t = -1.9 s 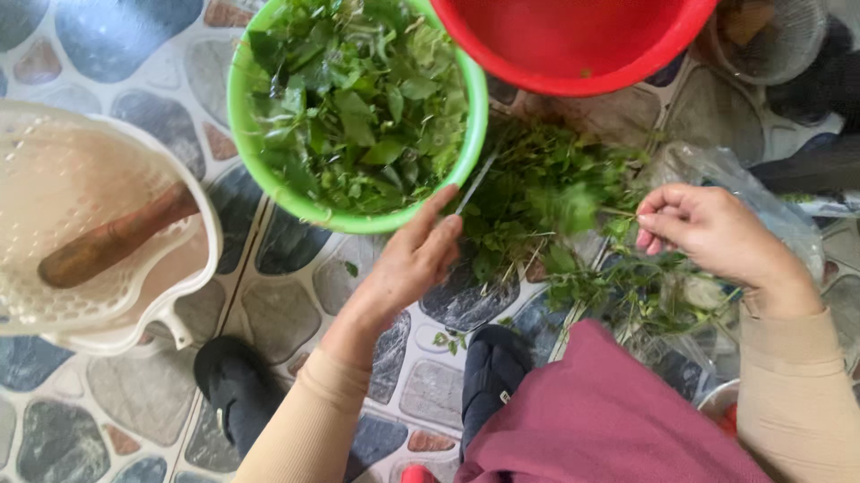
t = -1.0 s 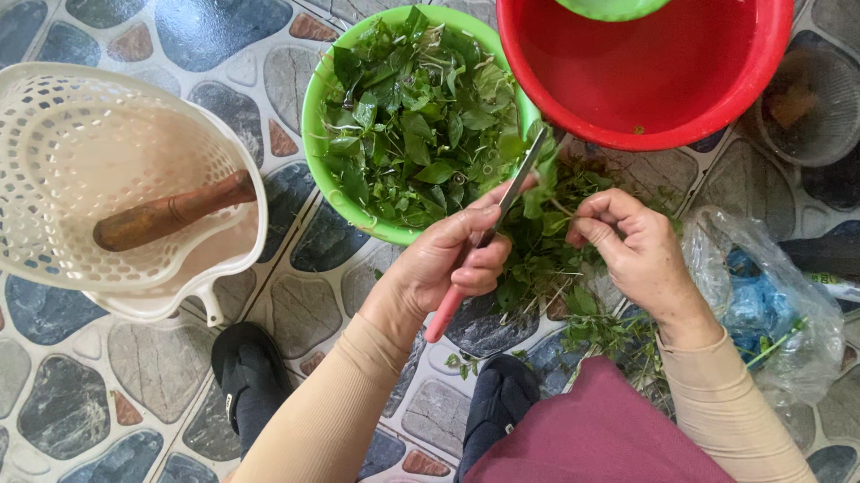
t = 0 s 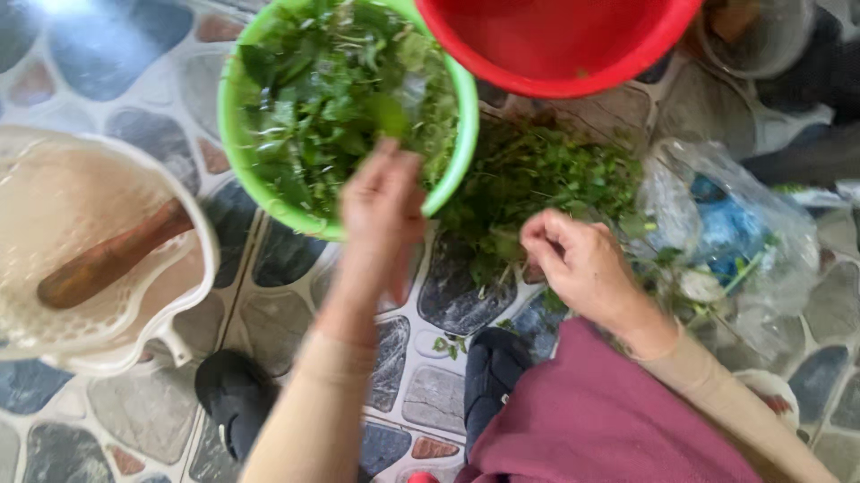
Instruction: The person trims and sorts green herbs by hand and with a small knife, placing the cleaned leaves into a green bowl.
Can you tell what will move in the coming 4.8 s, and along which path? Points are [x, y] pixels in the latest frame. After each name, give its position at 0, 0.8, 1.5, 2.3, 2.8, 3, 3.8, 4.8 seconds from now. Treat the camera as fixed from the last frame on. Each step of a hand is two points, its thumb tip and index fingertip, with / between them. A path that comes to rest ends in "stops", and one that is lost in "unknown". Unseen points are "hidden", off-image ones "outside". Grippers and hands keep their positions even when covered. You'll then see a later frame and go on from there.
small knife with red handle: [403, 201] [385, 217] [510, 227] [434, 239] [453, 253] [456, 256] [497, 283] [415, 226]
small herb sprig: hidden [628, 192] [526, 165] hidden hidden hidden hidden hidden
branched herb sprig: hidden hidden hidden hidden [582, 185] [590, 180] [557, 171] [512, 225]
left hand: [412, 162]/[414, 142] [412, 200]/[396, 168] [524, 220]/[520, 178] [438, 199]/[453, 183] [464, 221]/[478, 205] [471, 228]/[481, 210] [501, 287]/[532, 234] [413, 168]/[415, 197]
right hand: [538, 248]/[538, 239] [632, 202]/[619, 188] [549, 189]/[536, 175] [614, 203]/[617, 199] [595, 199]/[604, 190] [632, 211]/[643, 204] [636, 194]/[636, 182] [514, 229]/[512, 220]

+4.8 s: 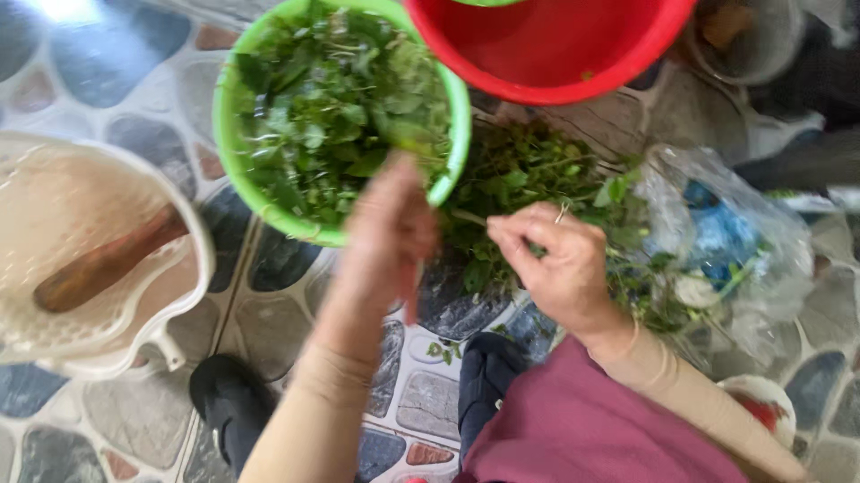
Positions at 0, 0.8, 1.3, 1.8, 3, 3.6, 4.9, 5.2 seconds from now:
small knife with red handle: [407, 228] [307, 131] [437, 234] [470, 244] [485, 264] [404, 220] [365, 198] [455, 259]
leafy herb sprig: hidden [570, 184] [570, 181] [515, 186] [527, 215] hidden hidden hidden
left hand: [404, 171]/[407, 200] [348, 134]/[292, 93] [456, 222]/[461, 191] [480, 233]/[497, 191] [500, 253]/[520, 215] [396, 176]/[419, 161] [344, 151]/[379, 153] [460, 222]/[475, 207]
right hand: [506, 230]/[504, 221] [594, 192]/[593, 186] [603, 202]/[605, 200] [538, 213]/[537, 199] [548, 236]/[547, 230] [552, 261]/[553, 264] [573, 247]/[575, 235] [556, 179]/[561, 172]

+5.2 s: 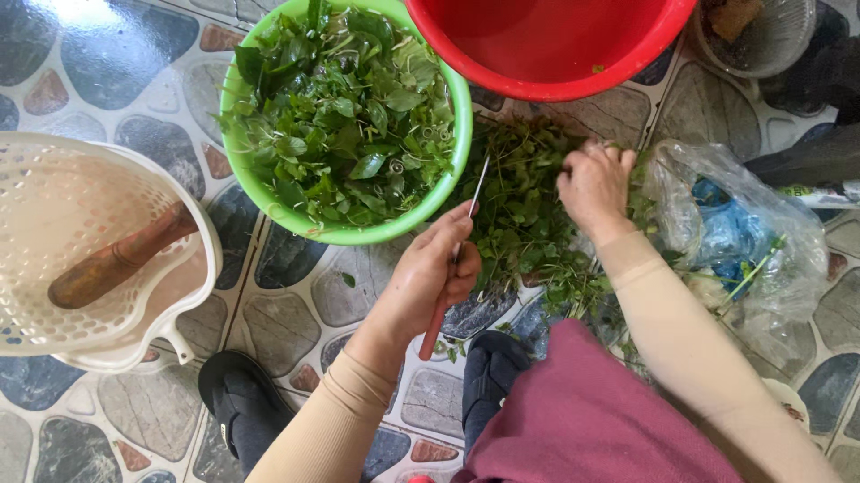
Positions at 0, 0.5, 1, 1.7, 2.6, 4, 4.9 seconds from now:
small knife with red handle: [456, 258] [499, 265] [458, 255] [476, 244] [355, 201] [434, 250] [528, 223]
leafy herb sprig: hidden [579, 191] [534, 179] [529, 173] hidden hidden hidden
long vine with broad leaves: hidden hidden hidden hidden hidden [725, 182] [621, 232]
left hand: [460, 221]/[476, 204] [512, 241]/[536, 217] [478, 229]/[501, 205] [478, 231]/[476, 181] [362, 161]/[329, 137] [452, 233]/[453, 213] [543, 224]/[559, 182]
right hand: [561, 174]/[566, 167] [589, 214]/[582, 203] [549, 212]/[538, 205] [506, 212]/[490, 208] [590, 288]/[593, 253] [813, 233]/[799, 222] [648, 242]/[649, 243]

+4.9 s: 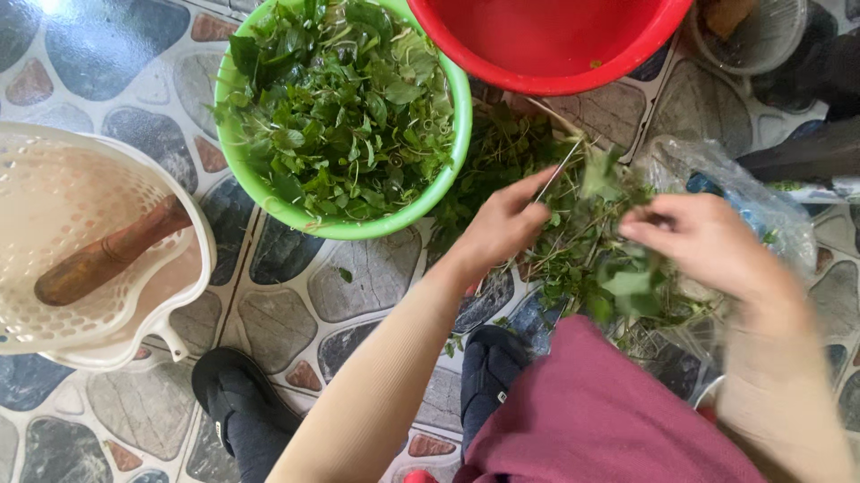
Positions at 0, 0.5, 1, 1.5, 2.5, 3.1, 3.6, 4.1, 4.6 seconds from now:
small knife with red handle: [521, 217] [467, 249] [467, 229] [445, 227] [367, 256] [393, 222] [425, 241] [423, 265] [471, 239]
long vine with broad leaves: [611, 228] [674, 131] [587, 132] [534, 170] [528, 171] [513, 176] [552, 144] [533, 190] [554, 214]
left hand: [537, 219]/[553, 176] [472, 234]/[487, 196] [484, 219]/[483, 155] [468, 206]/[476, 186] [343, 200]/[372, 169] [420, 176]/[429, 193] [442, 192]/[465, 165] [433, 245]/[411, 154] [475, 229]/[493, 166]
right hand: [638, 238]/[638, 239] [696, 141]/[686, 130] [540, 137]/[545, 114] [506, 166]/[507, 146] [501, 186]/[499, 148] [504, 182]/[495, 167] [507, 147]/[503, 130] [504, 209]/[495, 162] [484, 237]/[488, 221]

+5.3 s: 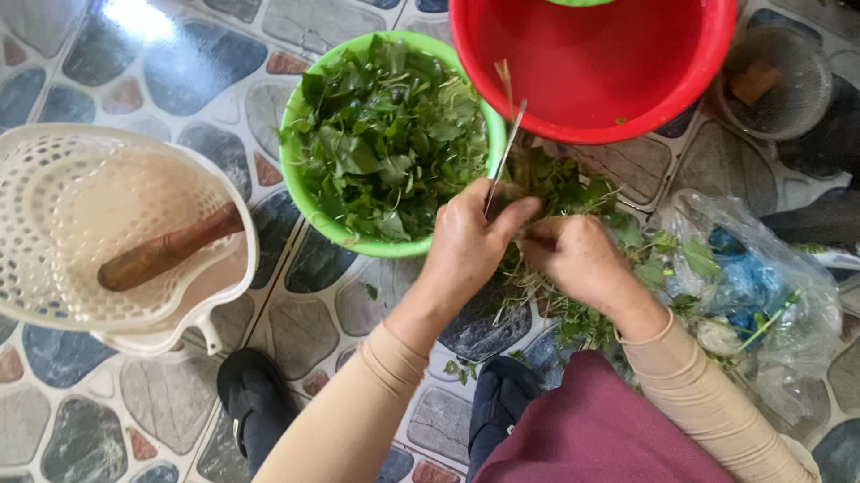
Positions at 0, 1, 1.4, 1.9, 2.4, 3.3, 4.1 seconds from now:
small knife with red handle: [486, 204] [392, 168] [357, 154] [491, 262] [447, 211] [489, 253] [528, 277]
stem with broad leaves: hidden hidden [636, 243] [637, 228] [493, 184] [515, 177] [565, 261]
left hand: [529, 208]/[504, 198] [478, 304]/[483, 308] [385, 166]/[366, 106] [509, 243]/[511, 208] [462, 194]/[463, 154] [506, 237]/[511, 204] [549, 287]/[572, 249]
right hand: [525, 249]/[524, 247] [624, 335]/[612, 324] [616, 231]/[617, 230] [657, 243]/[655, 232] [510, 195]/[505, 185] [532, 158]/[541, 154] [568, 279]/[554, 269]

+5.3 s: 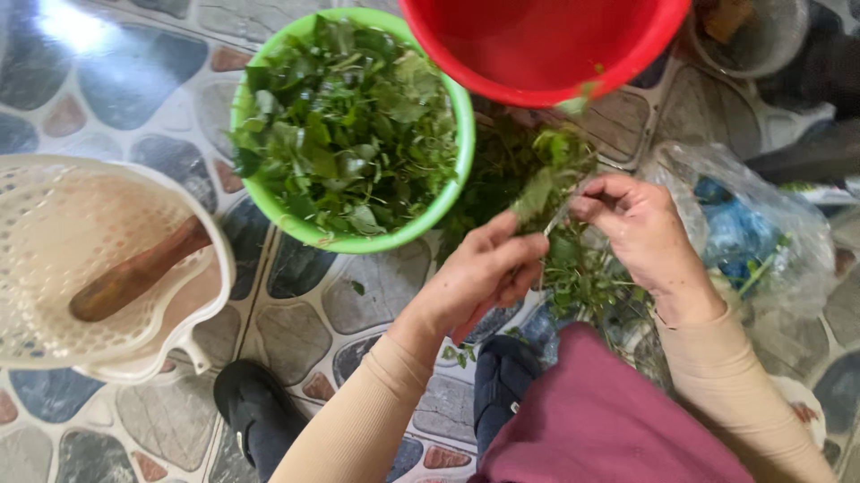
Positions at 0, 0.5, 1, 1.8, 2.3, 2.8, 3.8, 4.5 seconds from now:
small knife with red handle: [521, 262] [360, 222] [402, 207] [534, 245] [291, 128] [426, 243] [358, 165] [447, 267]
thin leafy stem: [558, 174] [464, 184] [496, 186] [585, 231] hidden hidden hidden hidden
small herb sprig: hidden hidden hidden hidden [613, 275] [574, 220] [322, 91] hidden
left hand: [538, 245]/[543, 201] [361, 175]/[359, 157] [416, 163]/[424, 182] [574, 242]/[553, 228] [322, 133]/[286, 101] [456, 208]/[444, 175] [354, 120]/[350, 115] [472, 235]/[469, 214]
right hand: [580, 204]/[576, 193] [469, 194]/[469, 197] [512, 199]/[510, 201] [605, 183]/[591, 186] [630, 271]/[633, 264] [599, 229]/[595, 219] [613, 279]/[617, 262] [581, 212]/[582, 204]

